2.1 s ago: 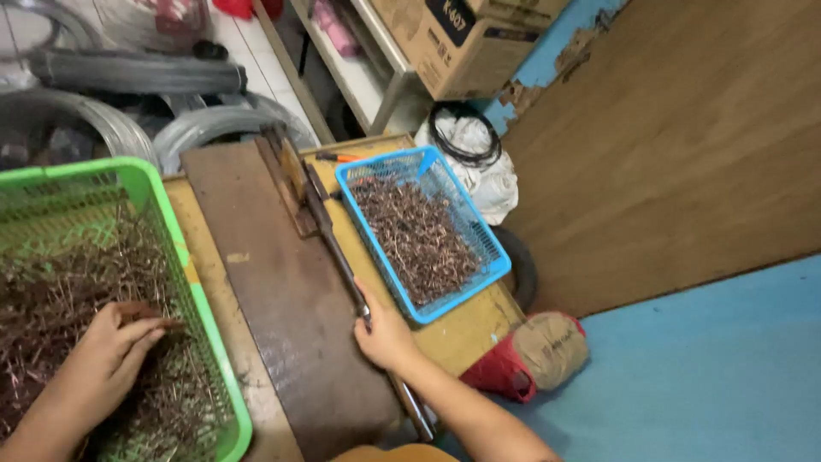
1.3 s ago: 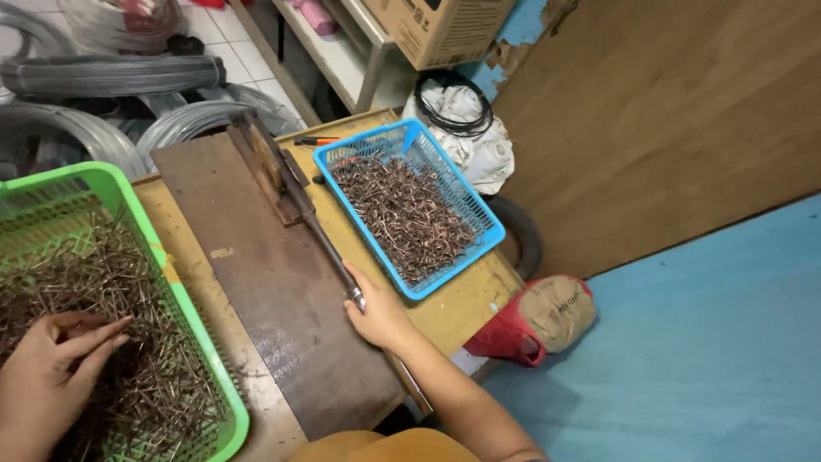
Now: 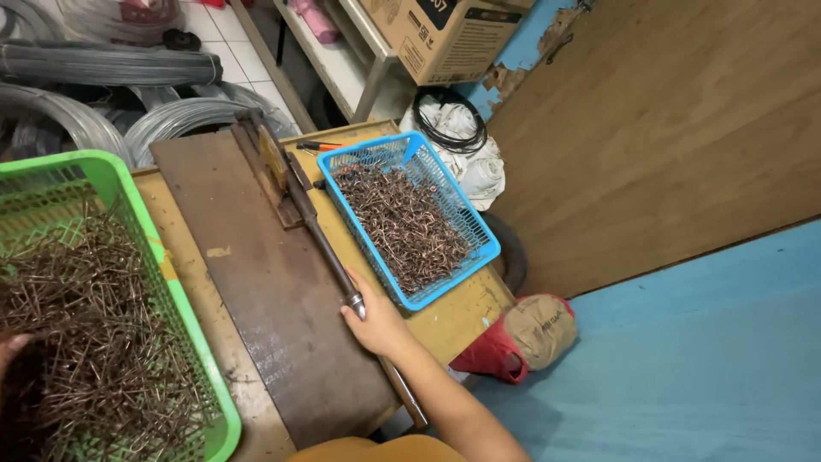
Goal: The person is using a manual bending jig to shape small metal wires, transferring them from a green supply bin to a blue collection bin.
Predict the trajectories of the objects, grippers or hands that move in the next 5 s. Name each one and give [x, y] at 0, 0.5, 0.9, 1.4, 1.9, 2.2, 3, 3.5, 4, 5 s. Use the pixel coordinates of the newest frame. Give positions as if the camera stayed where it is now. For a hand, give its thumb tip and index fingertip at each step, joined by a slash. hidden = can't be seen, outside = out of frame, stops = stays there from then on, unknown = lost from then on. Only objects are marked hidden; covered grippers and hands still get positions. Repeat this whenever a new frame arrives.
long metal jig lever: [335, 266] [343, 249] [341, 224] [335, 222] [338, 242] [336, 262] stops
bent copper wire piece: hidden [216, 248] [245, 198] [263, 189] [277, 185] stops
left hand: [53, 329]/[53, 333] [173, 268]/[174, 253] [226, 203]/[232, 207] [246, 189]/[243, 190] [264, 184]/[263, 180] [265, 183]/[261, 180] [380, 255]/[383, 219] [391, 268]/[394, 237] [391, 269]/[395, 237] [388, 265]/[402, 232]
right hand: [342, 313]/[345, 268] [355, 300]/[353, 251] [352, 266]/[351, 221] [348, 268]/[347, 223] [349, 292]/[347, 243] [341, 306]/[340, 260] [333, 296]/[345, 282] [335, 300]/[347, 294] [338, 298]/[347, 297] [341, 296]/[342, 291]

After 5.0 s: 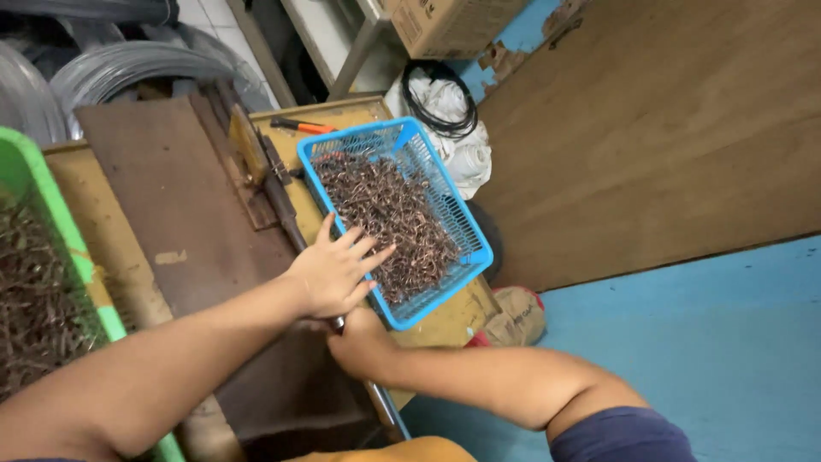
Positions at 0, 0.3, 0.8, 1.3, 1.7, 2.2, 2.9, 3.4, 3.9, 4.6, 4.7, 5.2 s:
bent copper wire piece: [262, 184] [262, 184] [262, 184] [262, 184] [262, 184] [235, 183] [236, 185] [251, 209] [201, 311] hidden hidden hidden
left hand: [377, 286]/[395, 247] [371, 287]/[391, 250] [375, 285]/[385, 250] [374, 284]/[383, 247] [210, 167]/[186, 142] [215, 184]/[221, 182] [222, 184]/[224, 179] [232, 203]/[238, 197] [156, 308]/[162, 310] unknown
right hand: [322, 323]/[322, 313] [312, 310]/[322, 311] [316, 322]/[327, 307] [317, 320]/[327, 314] [305, 328]/[324, 305] [313, 330]/[320, 277] [313, 330]/[320, 280] [322, 329]/[335, 268] [315, 327]/[325, 291] [315, 327]/[324, 291] [315, 326]/[323, 290] [318, 329]/[322, 279]

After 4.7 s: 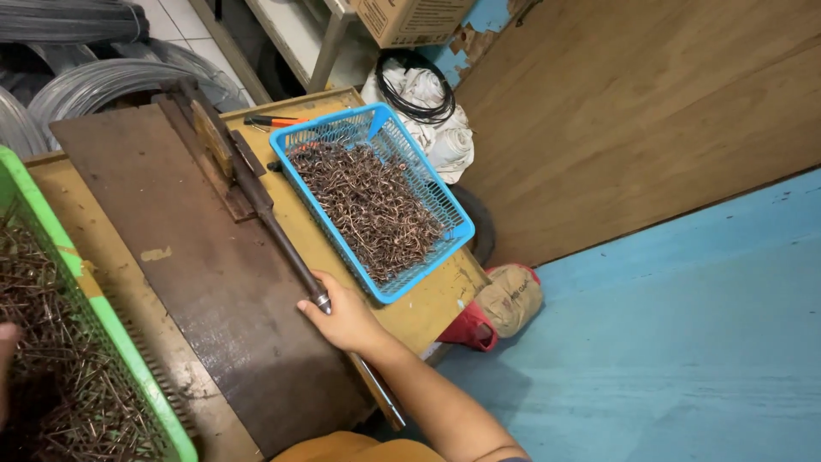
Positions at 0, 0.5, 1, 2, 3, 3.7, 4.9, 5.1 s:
long metal jig lever: [300, 268] [299, 268] [292, 257] [295, 256] [289, 254] [296, 228] [295, 251] [292, 251]
bent copper wire piece: hidden hidden hidden [116, 267] [205, 174] [222, 175] stops
right hand: [300, 305]/[306, 272] [301, 306]/[302, 260] [302, 310]/[296, 264] [311, 308]/[302, 264] [309, 317]/[298, 262] [329, 290]/[304, 227] [324, 311]/[299, 250] [323, 313]/[298, 252]

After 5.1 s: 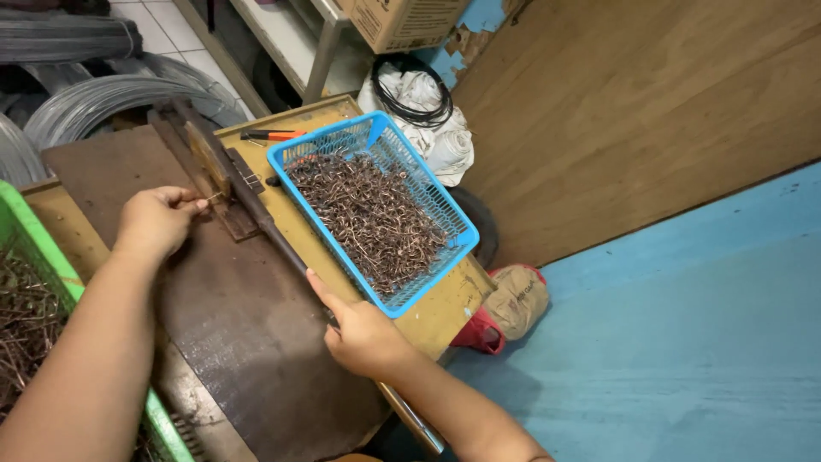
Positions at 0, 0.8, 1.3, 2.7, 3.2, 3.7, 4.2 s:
left hand: [205, 202]/[202, 200] [207, 200]/[204, 198] [359, 251]/[363, 214] [356, 266]/[361, 227] [360, 266]/[364, 228] [358, 265]/[359, 230] [357, 263]/[357, 234]
right hand: [337, 330]/[309, 268] [324, 320]/[312, 268] [324, 325]/[311, 278] [337, 329]/[327, 284] [332, 331]/[327, 304] [314, 314]/[326, 309] [322, 321]/[326, 307]

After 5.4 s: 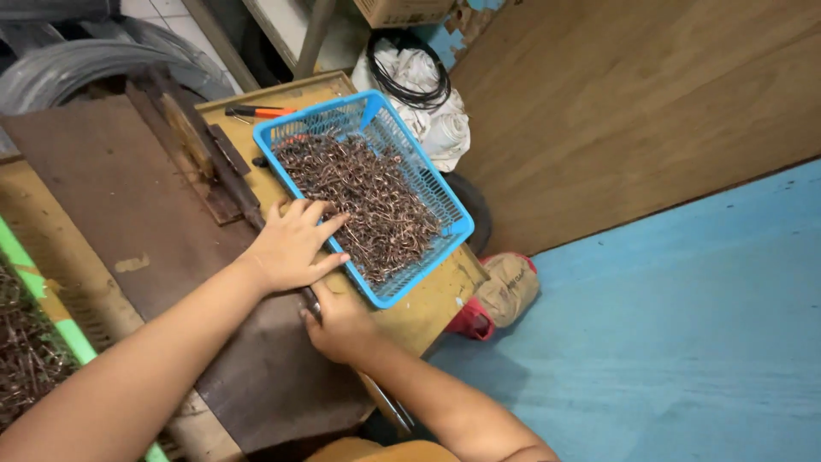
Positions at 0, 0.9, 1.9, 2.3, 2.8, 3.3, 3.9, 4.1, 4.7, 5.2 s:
long metal jig lever: [293, 266] [273, 204] [295, 264] stops
bent copper wire piece: [213, 180] [191, 183] [91, 329] hidden hidden hidden hidden hidden hidden hidden
bent copper wire piece: hidden hidden hidden hidden hidden hidden hidden hidden [130, 308] [190, 206]
left hand: [346, 259]/[343, 220] [170, 183]/[179, 184] [73, 326]/[77, 318] [131, 275]/[146, 230] [54, 361]/[34, 348] unknown
right hand: [294, 310]/[300, 264] [314, 269]/[284, 197] [313, 311]/[298, 257] stops

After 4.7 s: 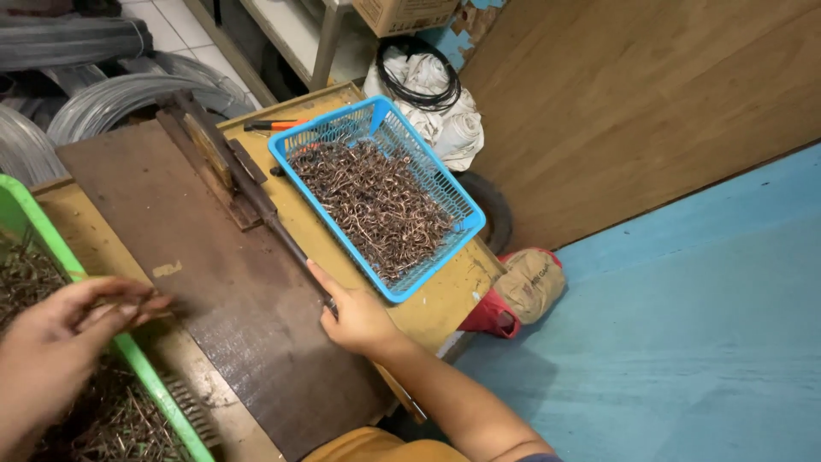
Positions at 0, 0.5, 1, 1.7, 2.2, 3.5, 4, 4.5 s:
long metal jig lever: [305, 262] [308, 262] [305, 262] [302, 241] [295, 243] [301, 257] stops
bent copper wire piece: [159, 308] [209, 215] [206, 199] [207, 199] [210, 189] [226, 177] stops
left hand: [134, 310]/[149, 290] [229, 229]/[204, 217] [190, 220]/[193, 211] [186, 218]/[196, 209] [199, 197]/[205, 189] [209, 185]/[211, 194] [214, 185]/[217, 190] [202, 175]/[186, 174]
right hand: [328, 310]/[310, 259] [329, 310]/[312, 259] [311, 307]/[309, 258] [328, 298]/[305, 236] [323, 301]/[299, 239] [321, 304]/[304, 248] stops

